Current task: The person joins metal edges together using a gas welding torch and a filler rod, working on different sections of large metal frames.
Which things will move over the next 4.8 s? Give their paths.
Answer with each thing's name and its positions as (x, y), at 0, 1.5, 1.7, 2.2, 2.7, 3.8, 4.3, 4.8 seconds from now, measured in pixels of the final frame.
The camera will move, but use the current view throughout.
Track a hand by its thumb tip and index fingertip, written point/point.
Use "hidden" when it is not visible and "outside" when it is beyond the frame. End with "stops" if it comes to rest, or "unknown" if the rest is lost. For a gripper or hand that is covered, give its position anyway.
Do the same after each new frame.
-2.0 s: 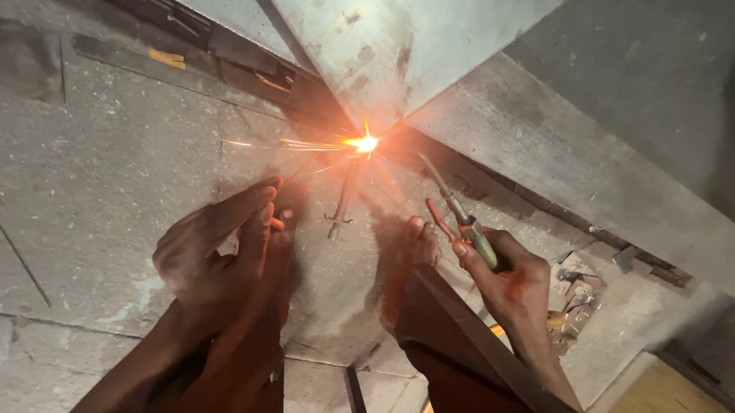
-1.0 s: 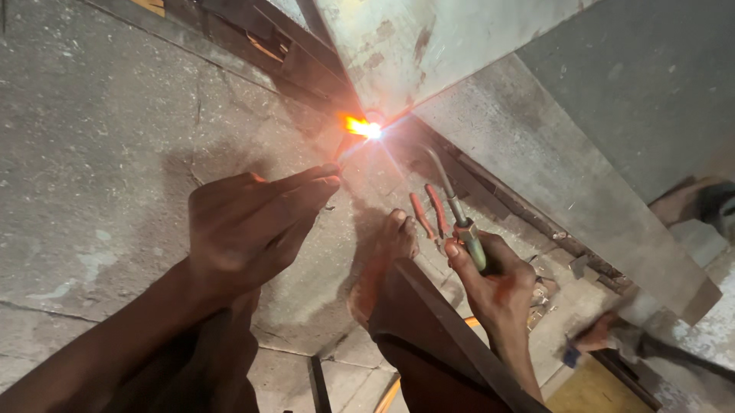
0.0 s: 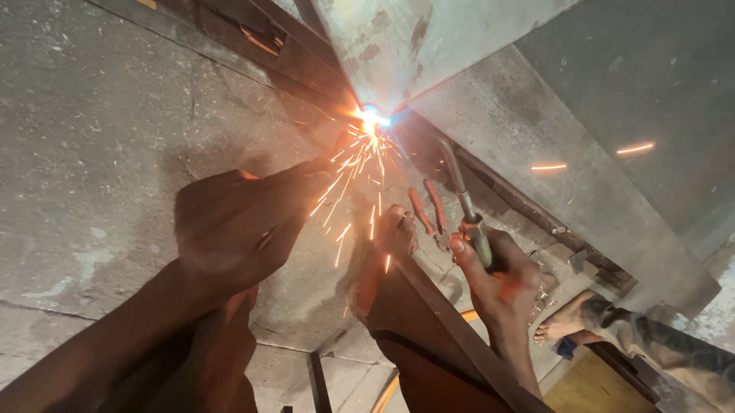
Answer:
gas welding torch: (473, 224) (553, 228) (608, 245) (500, 233) (469, 210) (490, 194) (465, 194) (472, 197)
thin filler rod: (339, 149) (297, 143) (288, 135) (243, 124) (178, 137) (179, 148) (177, 148) (183, 147)
left hand: (304, 195)/(315, 177) (259, 173)/(269, 160) (258, 171)/(263, 157) (198, 159)/(203, 141) (142, 151)/(142, 141) (153, 164)/(159, 155) (149, 163)/(155, 155) (145, 159)/(153, 155)
right hand: (456, 241)/(466, 229) (531, 253)/(546, 239) (588, 266)/(608, 259) (490, 248)/(498, 239) (452, 232)/(455, 226) (468, 218)/(474, 224) (450, 218)/(459, 224) (455, 222)/(461, 221)

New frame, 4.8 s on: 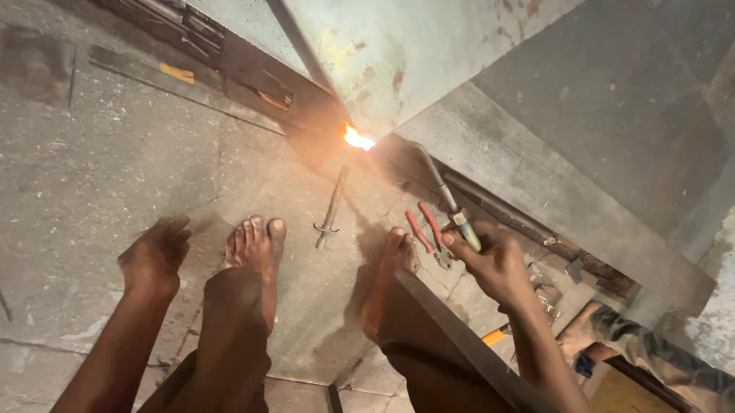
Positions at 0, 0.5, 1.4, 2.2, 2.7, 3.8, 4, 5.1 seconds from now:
gas welding torch: (458, 217) (478, 219) (514, 184) (502, 227) (444, 186) (439, 194) (438, 192) (398, 213)
thin filler rod: (195, 210) (195, 209) hidden (192, 196) stops
left hand: (162, 223)/(169, 220) (162, 224)/(169, 219) (185, 244)/(184, 230) (163, 210)/(172, 206) (117, 228)/(138, 203) outside/(25, 388) (76, 385)/(105, 347) (326, 250)/(333, 227)
right hand: (447, 240)/(452, 241) (462, 250)/(470, 240) (498, 209)/(512, 204) (487, 246)/(490, 251) (438, 212)/(446, 209) (423, 227)/(435, 219) (428, 216)/(431, 212) (397, 225)/(405, 238)

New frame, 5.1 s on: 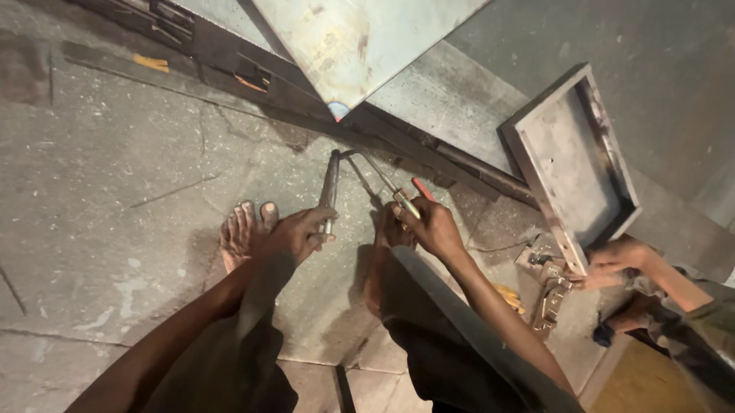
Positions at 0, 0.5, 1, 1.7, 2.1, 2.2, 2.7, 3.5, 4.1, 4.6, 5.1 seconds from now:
gas welding torch: (400, 196) (404, 197) (408, 198) (407, 198) (410, 202) (410, 201) (494, 207) (471, 198) (474, 199) (431, 162) (520, 175)
metal spark lighter: (330, 192) (335, 196) (336, 194) (336, 196) (340, 197) (338, 194) (348, 203) (349, 204) (357, 193) (354, 191) (350, 188)
left hand: (328, 239)/(334, 215) (339, 241)/(345, 217) (338, 244)/(341, 214) (336, 244)/(342, 218) (343, 246)/(348, 218) (342, 245)/(348, 217) (338, 250)/(349, 223) (323, 244)/(343, 230) (350, 244)/(363, 215) (416, 169)/(419, 188) (368, 202)/(368, 208)
right hand: (398, 209)/(409, 222) (401, 209)/(412, 219) (405, 212)/(415, 221) (405, 212)/(415, 214) (405, 212)/(414, 199) (403, 211)/(415, 211) (477, 229)/(483, 226) (455, 232)/(454, 221) (461, 229)/(459, 232) (438, 183)/(429, 165) (506, 196)/(506, 187)

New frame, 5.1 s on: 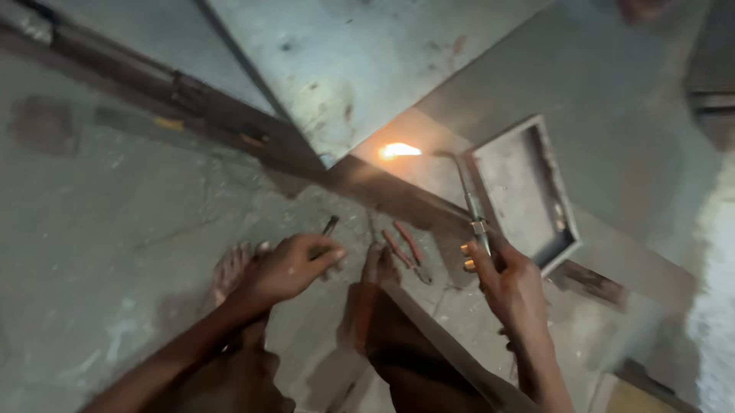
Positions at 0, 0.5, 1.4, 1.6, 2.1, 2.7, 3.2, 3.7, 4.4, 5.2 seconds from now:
gas welding torch: (479, 227) (466, 197) (624, 328) (598, 329) (609, 318) (575, 274) (386, 178) (367, 171) (401, 174) (444, 225)
rectangular metal tray frame: (526, 193) (526, 193) (526, 193) (526, 193) (526, 193) (526, 193) (526, 193) (526, 193) (526, 193) (464, 185)
left hand: (343, 253)/(344, 258) (307, 285)/(298, 289) (287, 242)/(280, 238) (286, 242)/(280, 237) (269, 232)/(264, 225) (92, 278)/(92, 267) (246, 216)/(261, 207) (354, 190)/(369, 197) (381, 184)/(390, 198) (406, 205)/(407, 191)
right hand: (467, 247)/(469, 238) (452, 213)/(466, 206) (612, 324)/(618, 324) (598, 330)/(599, 327) (595, 310)/(599, 310) (552, 309)/(549, 292) (366, 217)/(388, 241) (367, 193)/(366, 174) (397, 190)/(389, 183) (418, 263)/(429, 258)

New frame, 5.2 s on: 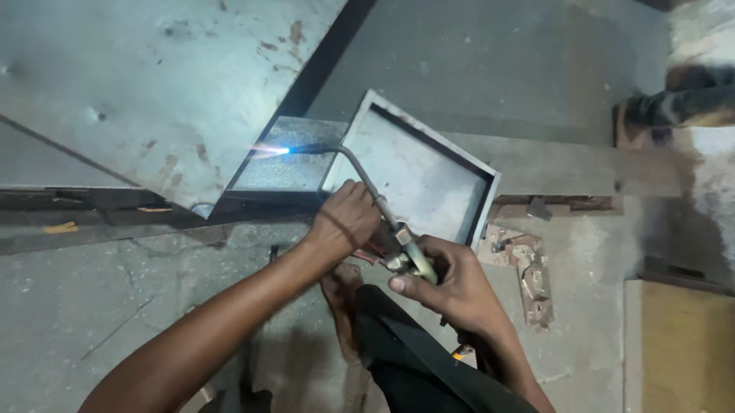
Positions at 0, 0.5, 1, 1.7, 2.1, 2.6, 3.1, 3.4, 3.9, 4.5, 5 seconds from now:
gas welding torch: (403, 235) (526, 217) (479, 200) (457, 193) (428, 191) (359, 263) (337, 273) (324, 274) (332, 272) (337, 270) (329, 278)
thin filler rod: (118, 327) (118, 327) (118, 327) (118, 327) (132, 334) (148, 341) (135, 361) (99, 366) (91, 343) (85, 346) (121, 327)
rectangular metal tray frame: (411, 181) (265, 191) (72, 114) (124, 163) (95, 206) (8, 236) stops
left hand: (373, 219)/(368, 205) (240, 274)/(230, 254) (229, 117)/(216, 125) (164, 254)/(130, 255) (160, 279)/(149, 277) (124, 380)/(113, 370) (98, 408)/(114, 386) (47, 409)/(50, 391) (69, 364)/(37, 343) (61, 365)/outside (79, 367)/(17, 396)
right hand: (392, 285)/(405, 271) (496, 258)/(497, 249) (460, 244)/(468, 251) (452, 234)/(453, 234) (421, 236)/(429, 231) (368, 295)/(378, 288) (338, 301)/(354, 295) (332, 302)/(342, 291) (339, 299)/(349, 289) (341, 296)/(352, 281) (334, 306)/(344, 291)

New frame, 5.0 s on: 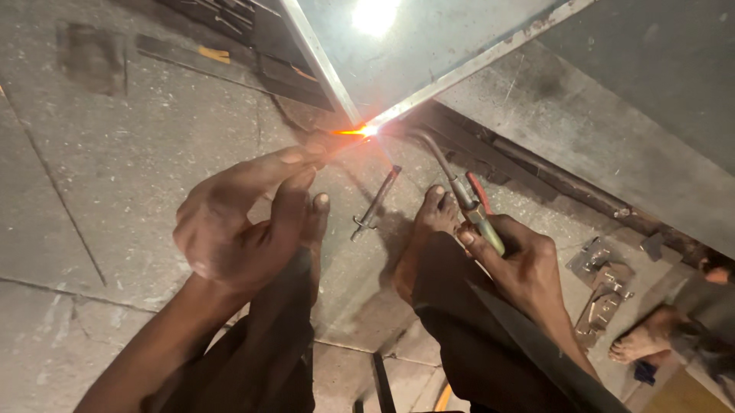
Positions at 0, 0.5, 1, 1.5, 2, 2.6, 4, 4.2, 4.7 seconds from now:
thin filler rod: (333, 150) (346, 142) (355, 136) (360, 144) (349, 148) (349, 147) (333, 143) (323, 148) (309, 154)
left hand: (309, 167)/(281, 164) (316, 169)/(303, 164) (323, 170)/(314, 167) (330, 176)/(309, 174) (330, 179)/(303, 170) (330, 184)/(303, 174) (312, 179)/(301, 173) (303, 185)/(303, 181) (297, 195)/(298, 189)
right hand: (469, 238)/(474, 230) (467, 238)/(471, 236) (466, 239)/(471, 231) (466, 240)/(471, 231) (464, 240)/(471, 236) (461, 241)/(471, 231) (460, 253)/(471, 243) (457, 251)/(468, 243) (459, 240)/(465, 234)

